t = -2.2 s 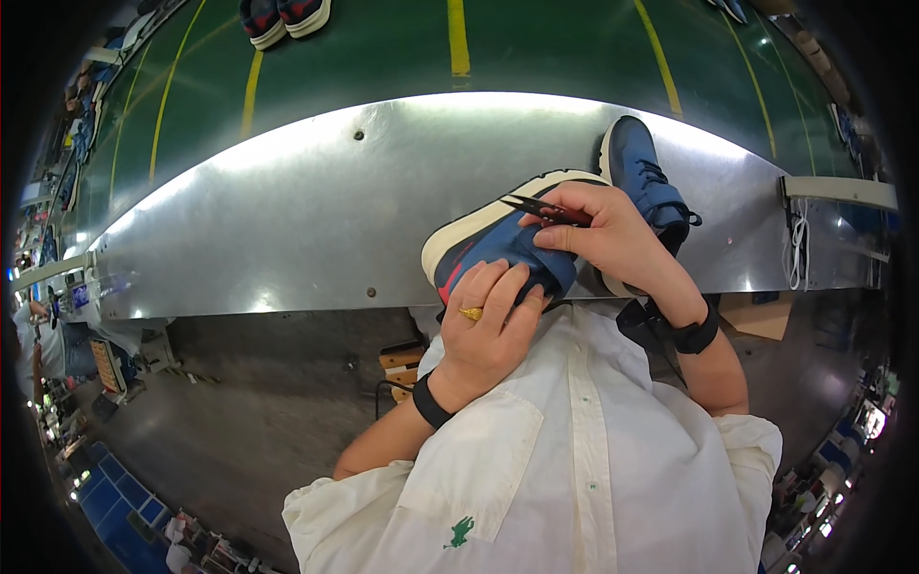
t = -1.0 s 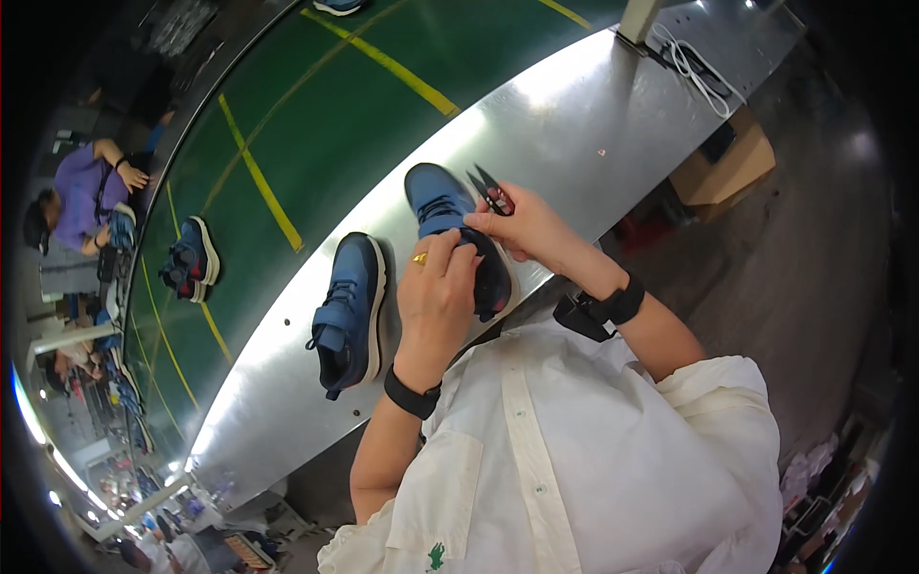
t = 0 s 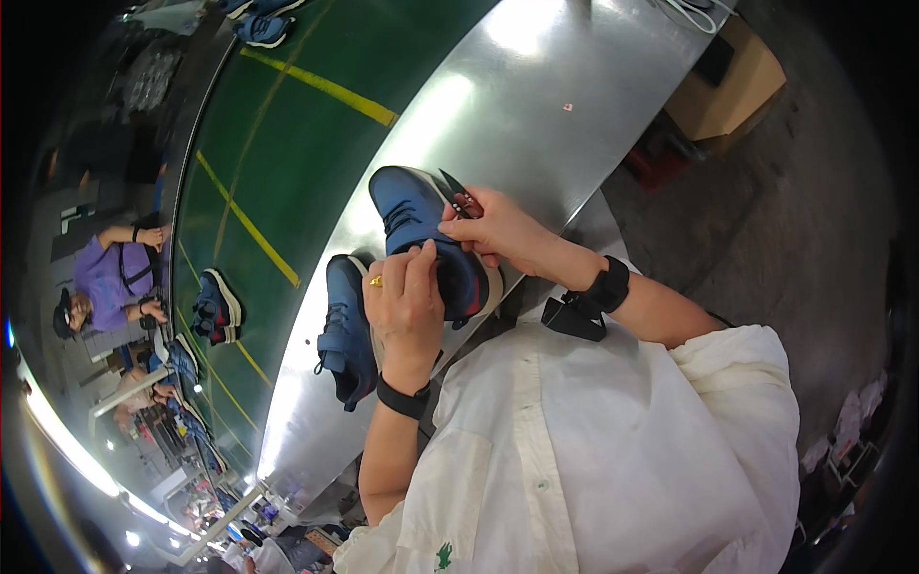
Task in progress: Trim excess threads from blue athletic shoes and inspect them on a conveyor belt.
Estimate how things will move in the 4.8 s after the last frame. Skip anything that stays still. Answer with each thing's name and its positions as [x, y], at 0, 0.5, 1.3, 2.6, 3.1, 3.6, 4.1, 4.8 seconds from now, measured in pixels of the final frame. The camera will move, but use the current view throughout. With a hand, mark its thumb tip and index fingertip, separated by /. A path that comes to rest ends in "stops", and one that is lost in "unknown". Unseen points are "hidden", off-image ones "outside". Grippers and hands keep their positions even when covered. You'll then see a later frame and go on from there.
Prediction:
red and black thread snips: [459, 198] hidden hidden hidden [518, 192] [525, 178] [503, 196] [511, 184]
blue athletic shoe, left foot: [347, 327] [347, 327] [419, 263] [426, 240] [423, 254] [432, 235] [416, 240] [426, 220]
blue athletic shoe, right foot: [431, 241] [450, 218] [478, 199] [494, 166] [465, 203] [475, 192] [464, 195] [478, 175]
left hand: [427, 262]/[431, 243] [335, 362]/[312, 326] [416, 302]/[416, 284] [414, 284]/[385, 254] [401, 296]/[416, 261] [416, 276]/[406, 258] [433, 267]/[413, 244] [458, 244]/[449, 246]
right hand: [441, 227]/[449, 221] [480, 234]/[464, 182] [513, 204]/[485, 199] [532, 192]/[511, 180] [526, 237]/[495, 170] [508, 207]/[503, 173] [500, 211]/[471, 190] [515, 193]/[480, 179]

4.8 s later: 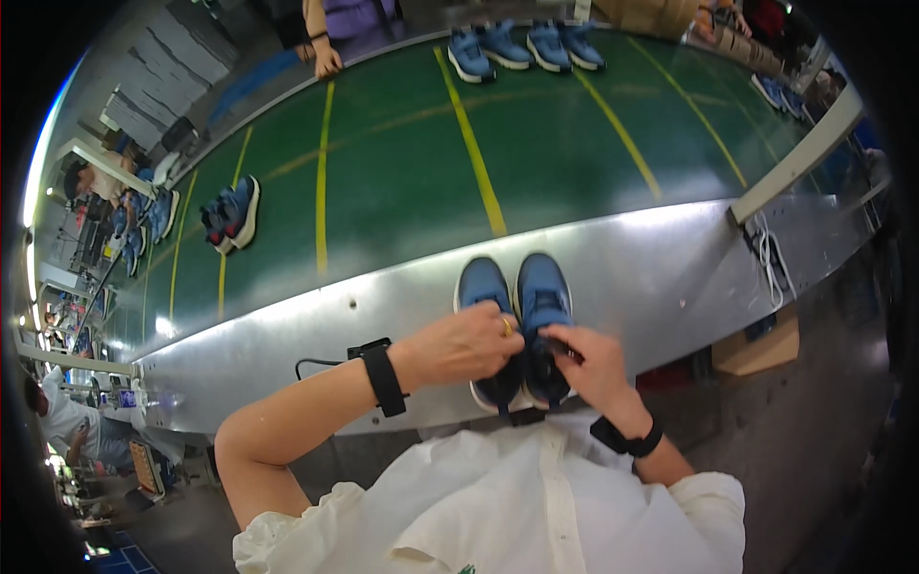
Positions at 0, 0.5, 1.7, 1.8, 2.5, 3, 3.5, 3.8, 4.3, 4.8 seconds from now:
red and black thread snips: [563, 349] [559, 342] [634, 319] [634, 318] [618, 323] hidden hidden hidden hidden [696, 300]
blue athletic shoe, left foot: [487, 327] [491, 324] [434, 201] [419, 190] [352, 166] [344, 182] stops
blue athletic shoe, right foot: [544, 323] [547, 321] [488, 208] [470, 193] [391, 159] [380, 165] stops
blue athletic shoe, left foot: [580, 47] [580, 47] [580, 47] [580, 47] [580, 47] [580, 47] [572, 55] [564, 47] [640, 210] [585, 300]
blue athletic shoe, right foot: [547, 47] [547, 47] [547, 47] [547, 47] [547, 47] [547, 47] [543, 60] [534, 51] [653, 166] [697, 276]
left hand: [494, 361]/[486, 357] [500, 352]/[492, 349] [488, 246]/[468, 220] [471, 228]/[452, 206] [391, 197]/[372, 176] [521, 78]/[514, 52] [571, 61]/[545, 49] [569, 63]/[547, 48] [626, 198]/[624, 199] [543, 278]/[528, 229]
right hand: [559, 356]/[547, 330] [560, 349]/[548, 325] [624, 324]/[622, 311] [625, 323]/[623, 310] [618, 325]/[620, 316] [682, 277]/[678, 266] [698, 282]/[696, 277] [695, 276]/[692, 272] [712, 249]/[704, 251] [685, 294]/[668, 294]

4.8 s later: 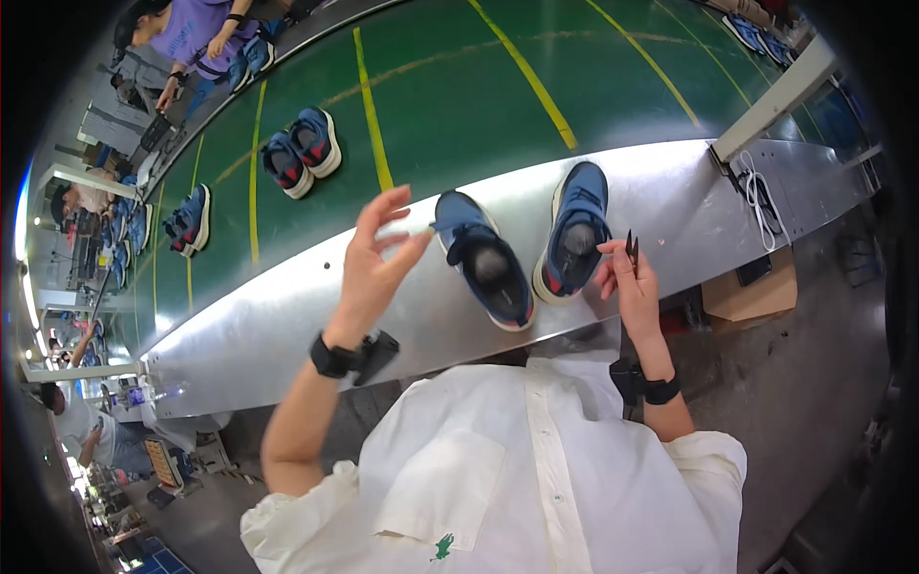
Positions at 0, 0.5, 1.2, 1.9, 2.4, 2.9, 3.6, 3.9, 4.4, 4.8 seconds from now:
red and black thread snips: [633, 254] [554, 291] [556, 245] [553, 239] [560, 242] [568, 239] [584, 244] [573, 257] [545, 269] [528, 255]
blue athletic shoe, left foot: [484, 260] [494, 265] [505, 262] [512, 259] [515, 259] [506, 246] [518, 257] [510, 273] stops
left hand: [433, 241]/[415, 194] [484, 279]/[464, 249] [480, 276]/[483, 262] [497, 271]/[515, 255] [500, 276]/[518, 258] [491, 275]/[500, 243] [507, 288]/[501, 264] [515, 317]/[512, 299] [519, 324]/[528, 313] [525, 320]/[525, 308]
right hand: [618, 247]/[600, 248] [543, 301]/[534, 293] [534, 261]/[534, 238] [538, 252]/[532, 232] [533, 264]/[535, 253] [544, 245]/[542, 245] [559, 251]/[556, 246] [546, 273]/[545, 260] [535, 281]/[531, 270] [534, 280]/[533, 258]

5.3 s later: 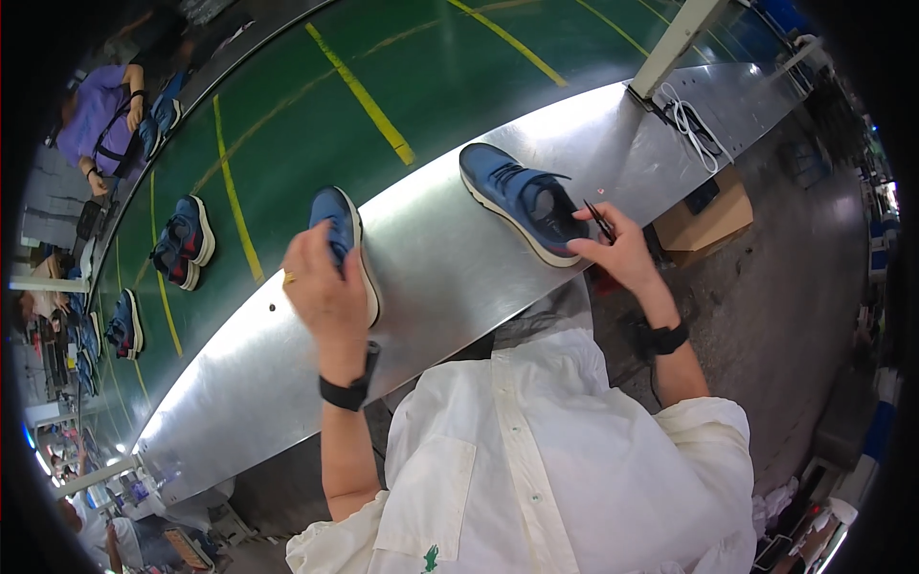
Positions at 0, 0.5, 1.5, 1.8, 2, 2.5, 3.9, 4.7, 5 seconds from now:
red and black thread snips: [600, 222] [535, 244] [543, 214] [532, 227] [524, 230] [559, 229] hidden hidden hidden
blue athletic shoe, left foot: [342, 255] [354, 243] [354, 243] [354, 243] [354, 243] [354, 243] [447, 247] [456, 260] [451, 259]
blue athletic shoe, right foot: [524, 202] [496, 228] [526, 209] [528, 207] [525, 208] [509, 217] [506, 212] [543, 224] [557, 217]
left hand: [360, 253]/[334, 229] [464, 263]/[467, 239] [488, 237]/[478, 228] [492, 238]/[483, 226] [486, 241]/[486, 223] [350, 245]/[320, 202] [444, 278]/[419, 239] [427, 295]/[458, 266] [417, 308]/[448, 275]
right hand: [571, 250]/[582, 227] [521, 243]/[515, 263] [519, 217]/[523, 222] [510, 227]/[514, 233] [503, 229]/[508, 237] [523, 251]/[541, 212] [534, 246]/[537, 212] [562, 294]/[560, 255] [578, 278]/[564, 245]

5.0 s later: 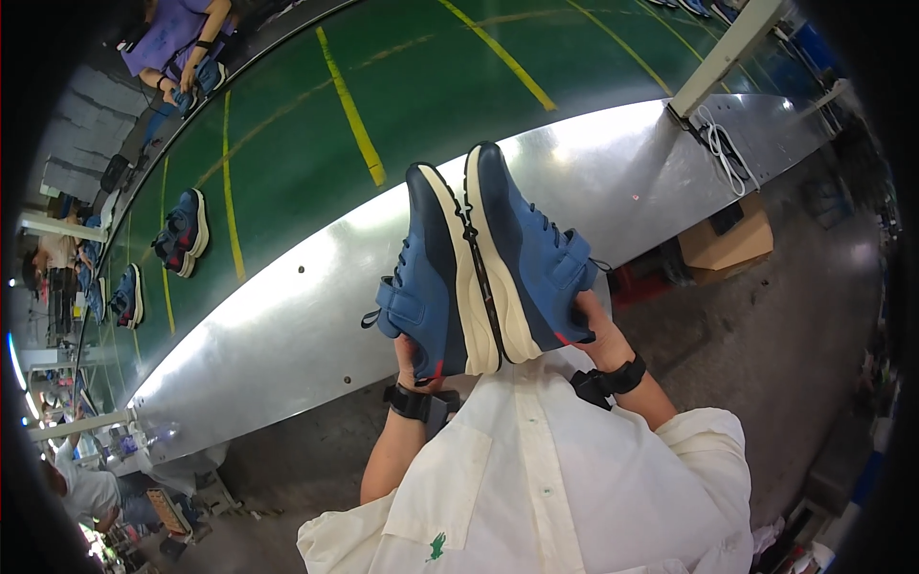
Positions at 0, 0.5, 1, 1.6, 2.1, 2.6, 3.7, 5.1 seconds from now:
blue athletic shoe, left foot: [435, 278] [437, 256] [437, 246] [437, 246] [437, 246] [437, 246] [469, 216] [496, 200]
blue athletic shoe, right foot: [531, 255] [535, 231] [512, 234] [526, 236] [545, 259] [559, 253] [574, 192] [565, 176]
left hand: [391, 325]/[428, 295] [442, 310]/[403, 244] [448, 256]/[414, 213] [529, 255]/[487, 225] [532, 263]/[502, 240] [539, 251]/[527, 234] [484, 258]/[479, 226] [483, 191]/[504, 179]
right hand: [554, 319]/[544, 281] [563, 265]/[547, 244] [536, 287]/[523, 262] [557, 264]/[541, 245] [611, 267]/[612, 227] [614, 246]/[610, 235] [602, 222]/[585, 183] [580, 171]/[552, 173]

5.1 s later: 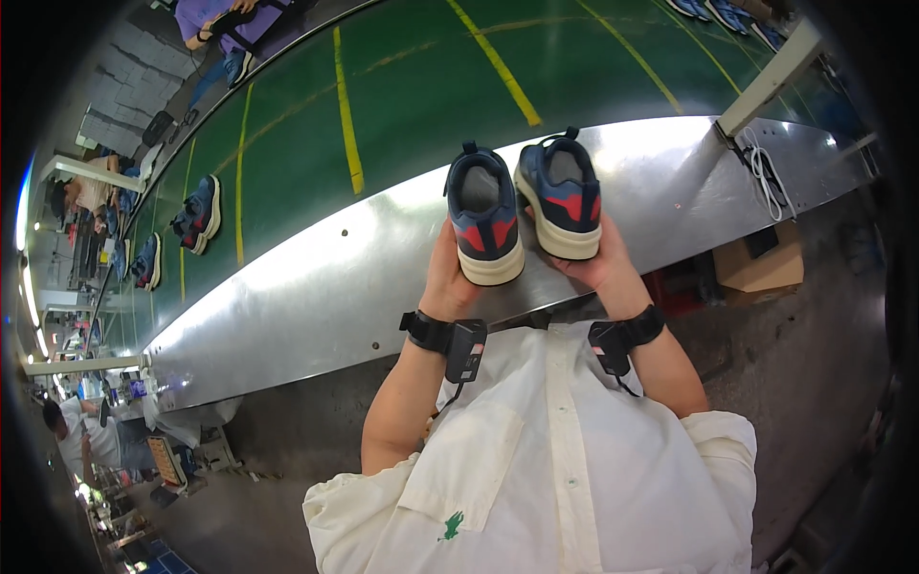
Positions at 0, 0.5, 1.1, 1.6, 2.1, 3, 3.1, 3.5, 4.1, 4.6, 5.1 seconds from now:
blue athletic shoe, left foot: [484, 212] [512, 207] [560, 212] [516, 224] [502, 226] [487, 201] [486, 198] [417, 105] [371, 101] stops
blue athletic shoe, right foot: [561, 194] [583, 199] [623, 200] [589, 215] [574, 216] [540, 204] [540, 204] [466, 111] [404, 77] stops
left hand: [463, 205]/[489, 193] [475, 197]/[508, 187] [518, 217]/[531, 201] [474, 223]/[506, 212] [466, 225]/[500, 216] [553, 282]/[537, 241] [553, 277]/[535, 240] [474, 143]/[447, 124] [488, 166]/[475, 156] [513, 163]/[497, 150] [523, 154]/[504, 145]
right hand: [580, 189]/[547, 189] [598, 197]/[565, 202] [620, 213]/[591, 207] [620, 230]/[594, 220] [613, 220]/[587, 223] [575, 230]/[570, 213] [577, 229]/[571, 212] [615, 223]/[614, 210] [614, 226]/[615, 208] [625, 219]/[624, 203] [635, 207]/[632, 193]

